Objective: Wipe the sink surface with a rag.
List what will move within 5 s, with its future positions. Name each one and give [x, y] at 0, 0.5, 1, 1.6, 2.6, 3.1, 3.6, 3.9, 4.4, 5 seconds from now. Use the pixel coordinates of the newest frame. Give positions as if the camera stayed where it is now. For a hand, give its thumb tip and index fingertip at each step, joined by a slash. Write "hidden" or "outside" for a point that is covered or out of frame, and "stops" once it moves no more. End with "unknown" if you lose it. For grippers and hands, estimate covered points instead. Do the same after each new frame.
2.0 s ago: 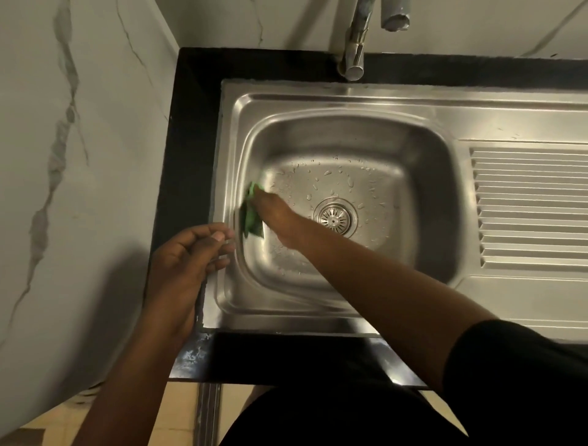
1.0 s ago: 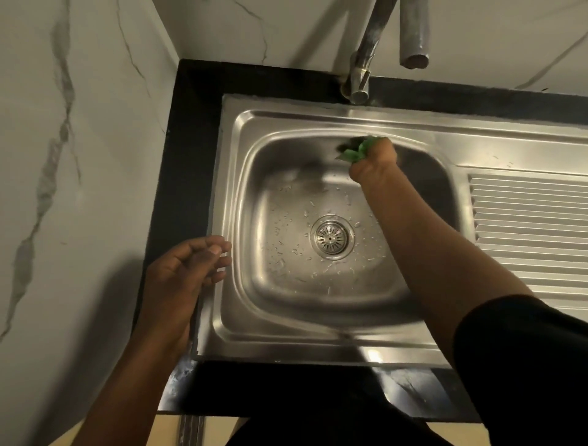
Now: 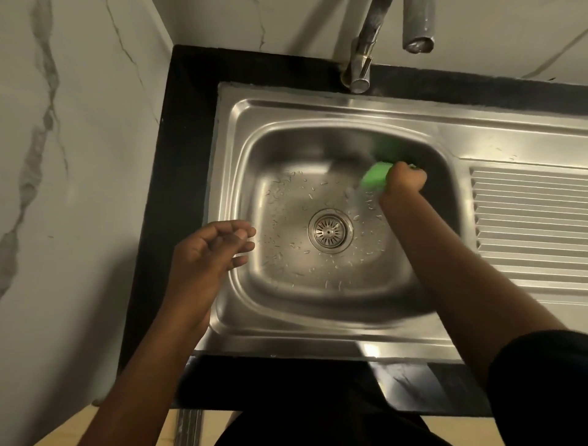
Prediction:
green rag: [377, 176] [353, 176] [275, 213] [358, 279] [372, 265] [355, 213] [341, 257] [335, 268] [289, 226] [365, 231]
left hand: [240, 233]/[246, 226] [235, 227]/[243, 220] [248, 238]/[255, 231] [247, 241]/[256, 234] [250, 252]/[259, 244] [253, 253]/[262, 245] [253, 253]/[261, 246] [257, 242]/[265, 235] [229, 257]/[238, 251] [223, 257]/[229, 249]
right hand: [398, 168]/[400, 166] [322, 206]/[338, 174] [284, 239]/[260, 226] [372, 284]/[362, 287] [374, 272]/[377, 264] [360, 221]/[361, 211] [341, 260]/[345, 254] [336, 266]/[334, 255] [295, 239]/[287, 229] [371, 247]/[369, 234]

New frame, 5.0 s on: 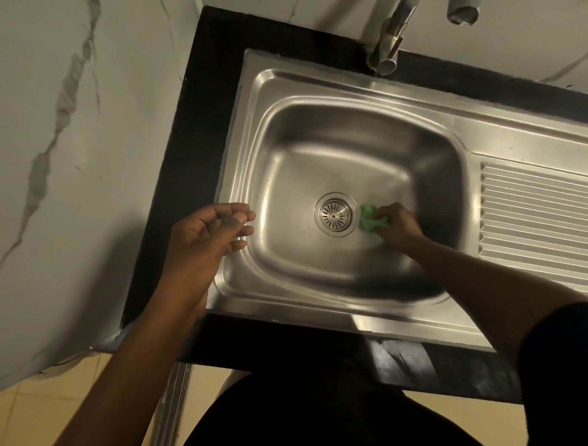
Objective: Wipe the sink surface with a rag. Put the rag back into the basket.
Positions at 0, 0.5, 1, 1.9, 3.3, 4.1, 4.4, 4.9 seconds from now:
green rag: [371, 218] [275, 170] [293, 226] [299, 248] [283, 264] [425, 273] [499, 334] outside
left hand: [239, 216]/[246, 209] [230, 228]/[239, 221] [254, 218]/[262, 210] [258, 221]/[266, 214] [280, 227]/[291, 219] [419, 249]/[420, 241] [496, 299]/[494, 302] outside
right hand: [375, 233]/[374, 221] [277, 192]/[275, 172] [298, 219]/[290, 211] [318, 257]/[303, 254] [289, 261]/[275, 261] [468, 274]/[424, 233] [571, 324]/[513, 291] outside

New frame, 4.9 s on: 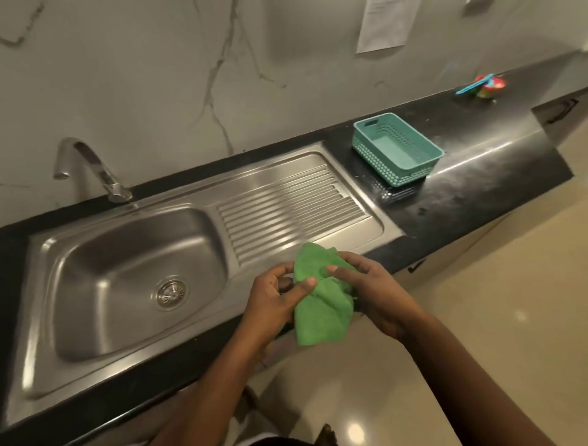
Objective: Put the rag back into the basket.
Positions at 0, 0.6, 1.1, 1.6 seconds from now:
green rag: [322, 293] [396, 218] [426, 139] [409, 137]
left hand: [312, 278]/[309, 268] [385, 204]/[380, 200] [410, 148]/[404, 128] [401, 117]/[415, 118]
right hand: [328, 268]/[321, 258] [402, 211]/[398, 189] [431, 133]/[424, 113] [412, 132]/[395, 125]

